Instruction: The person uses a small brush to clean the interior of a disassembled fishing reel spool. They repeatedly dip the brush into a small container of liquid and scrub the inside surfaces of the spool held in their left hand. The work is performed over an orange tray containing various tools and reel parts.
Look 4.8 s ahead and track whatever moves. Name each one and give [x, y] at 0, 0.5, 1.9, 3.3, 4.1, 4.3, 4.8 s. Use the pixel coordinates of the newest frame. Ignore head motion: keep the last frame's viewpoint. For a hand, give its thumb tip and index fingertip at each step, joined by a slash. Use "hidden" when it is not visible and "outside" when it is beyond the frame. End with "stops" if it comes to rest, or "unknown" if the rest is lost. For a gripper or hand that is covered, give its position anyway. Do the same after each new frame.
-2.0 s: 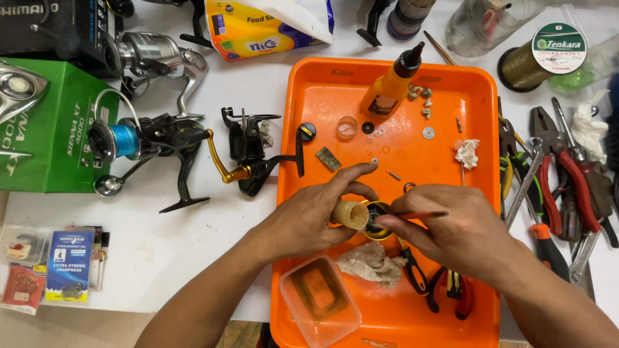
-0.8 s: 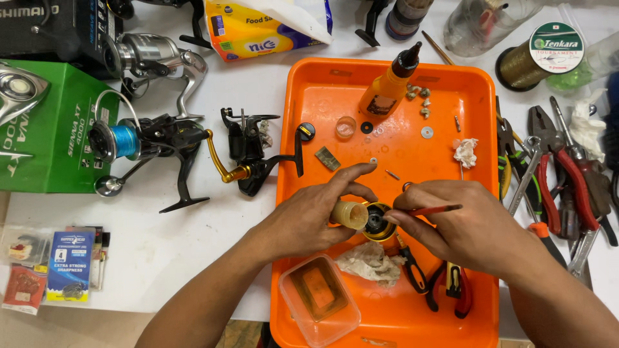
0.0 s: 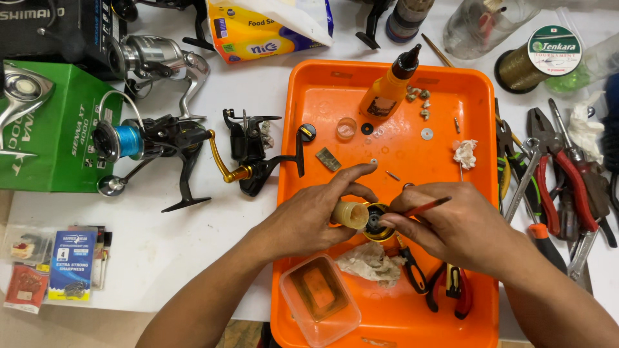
red-handled small brush: [418, 210] [426, 214] [427, 214] [428, 218] [421, 224] [428, 219] [419, 220]

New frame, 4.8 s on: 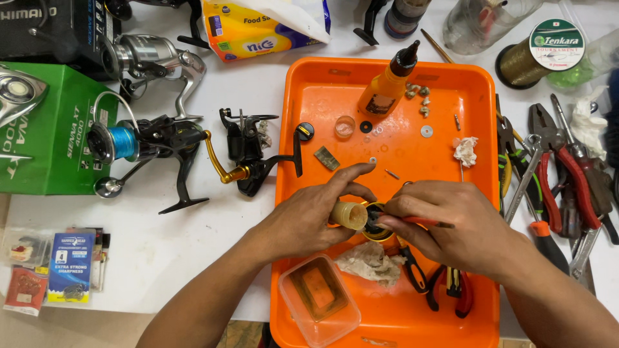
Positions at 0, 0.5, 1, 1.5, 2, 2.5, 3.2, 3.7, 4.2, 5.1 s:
red-handled small brush: [419, 220] [416, 205] [415, 206] [416, 205] [419, 211] [504, 216] [485, 261] [458, 265] stops
small translucent yellowish container: [349, 216] [350, 216] [349, 215] [350, 216] [350, 217] [352, 220] [355, 233] [356, 229] [342, 202] [346, 212]
left hand: [353, 231]/[374, 163] [349, 233]/[374, 164] [350, 231]/[373, 166] [350, 230]/[375, 170] [349, 230]/[374, 169] [354, 241]/[379, 173] [375, 259]/[390, 180] [367, 255]/[385, 175] [349, 218]/[367, 150] [347, 228]/[373, 159]
right hand: [380, 221]/[389, 216] [383, 221]/[399, 213] [387, 215]/[400, 210] [387, 212]/[404, 208] [388, 223]/[400, 220] [450, 214]/[440, 207] [459, 251]/[442, 243] [423, 259]/[419, 245] [417, 261]/[416, 246] [420, 262]/[415, 250]

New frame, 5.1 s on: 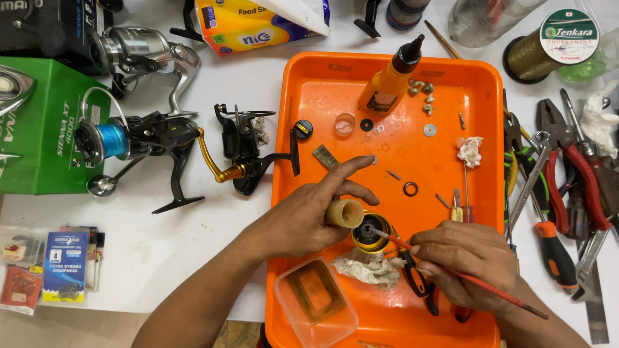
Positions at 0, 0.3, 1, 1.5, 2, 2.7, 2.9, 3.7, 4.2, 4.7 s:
small translucent yellowish container: [344, 214] [342, 208] [337, 201] [345, 212] [345, 211] [343, 210] [343, 211] [349, 224] [353, 228] [353, 228]
left hand: [345, 230]/[373, 158] [343, 228]/[370, 156] [357, 217]/[367, 153] [348, 228]/[373, 161] [351, 228]/[374, 160] [350, 229]/[377, 166] [344, 229]/[378, 165] [356, 250]/[383, 173] [357, 257]/[385, 175] [357, 256]/[384, 173]
right hand: [421, 266]/[416, 253] [426, 266]/[419, 253] [419, 268]/[412, 253] [422, 275]/[414, 263] [429, 265]/[419, 249] [422, 267]/[415, 251] [415, 272]/[410, 256] [409, 270]/[407, 254] [429, 266]/[424, 253] [425, 273]/[419, 259]

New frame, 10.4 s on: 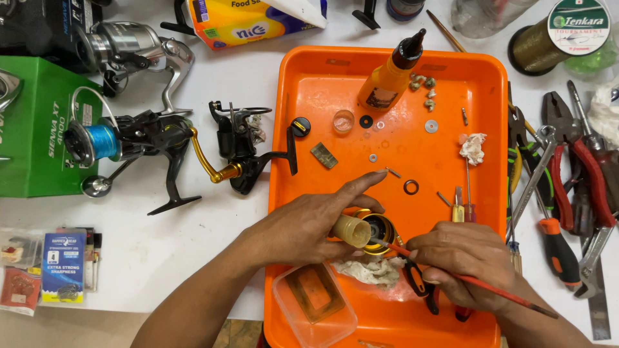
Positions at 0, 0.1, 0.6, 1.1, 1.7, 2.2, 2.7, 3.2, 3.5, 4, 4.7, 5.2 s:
red-handled small brush: [461, 276] [458, 272] [473, 278] [469, 275] [457, 280] [452, 279] [461, 275] [458, 274] [460, 274] [459, 275] [453, 277] [484, 274]
left hand: [360, 258]/[383, 172] [358, 257]/[383, 173] [359, 259]/[385, 173] [350, 255]/[384, 174] [355, 258]/[385, 174] [364, 261]/[386, 174] [358, 260]/[385, 175] [362, 262]/[387, 178] [364, 263]/[388, 183] [365, 263]/[389, 192] [372, 265]/[382, 214] [373, 268]/[379, 215]
right hand: [427, 276]/[413, 256] [426, 271]/[412, 250] [441, 276]/[426, 260] [436, 270]/[426, 255] [423, 279]/[412, 260] [419, 271]/[413, 251] [429, 265]/[420, 250] [430, 272]/[417, 255] [433, 271]/[418, 251] [430, 274]/[418, 253] [422, 279]/[414, 257] [456, 267]/[436, 253]

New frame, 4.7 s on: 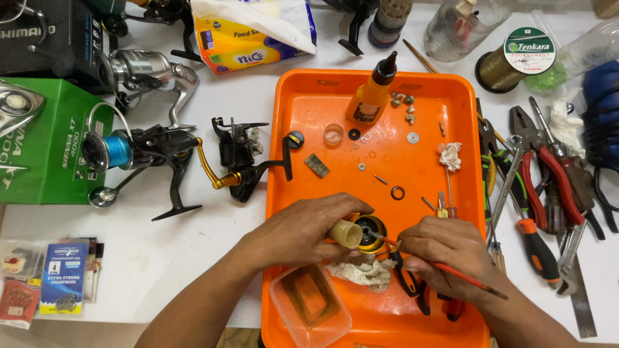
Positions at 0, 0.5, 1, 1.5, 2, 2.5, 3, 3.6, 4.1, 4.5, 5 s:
red-handled small brush: [435, 264] [462, 258] [506, 219] [464, 178] [463, 174] [492, 256] [464, 271] [465, 256] [465, 259] [450, 272] [484, 253]
small translucent yellowish container: [345, 234] [346, 233] [340, 205] [341, 216] [341, 209] [352, 205] [355, 205] [356, 209] [354, 212] [351, 203] [350, 202]
left hand: [363, 259]/[371, 213] [364, 262]/[368, 214] [336, 214]/[355, 197] [335, 207]/[362, 192] [338, 204]/[361, 176] [342, 201]/[343, 185] [347, 199]/[348, 192] [348, 200]/[348, 196] [346, 201]/[350, 194] [350, 209]/[348, 189] [347, 205]/[345, 187]
right hand: [407, 266]/[401, 249] [436, 252]/[420, 245] [493, 220]/[457, 215] [480, 161]/[443, 183] [475, 158]/[441, 177] [493, 271]/[448, 234] [440, 275]/[424, 239] [431, 260]/[414, 233] [425, 258]/[408, 236] [430, 278]/[414, 247] [447, 257]/[427, 222]

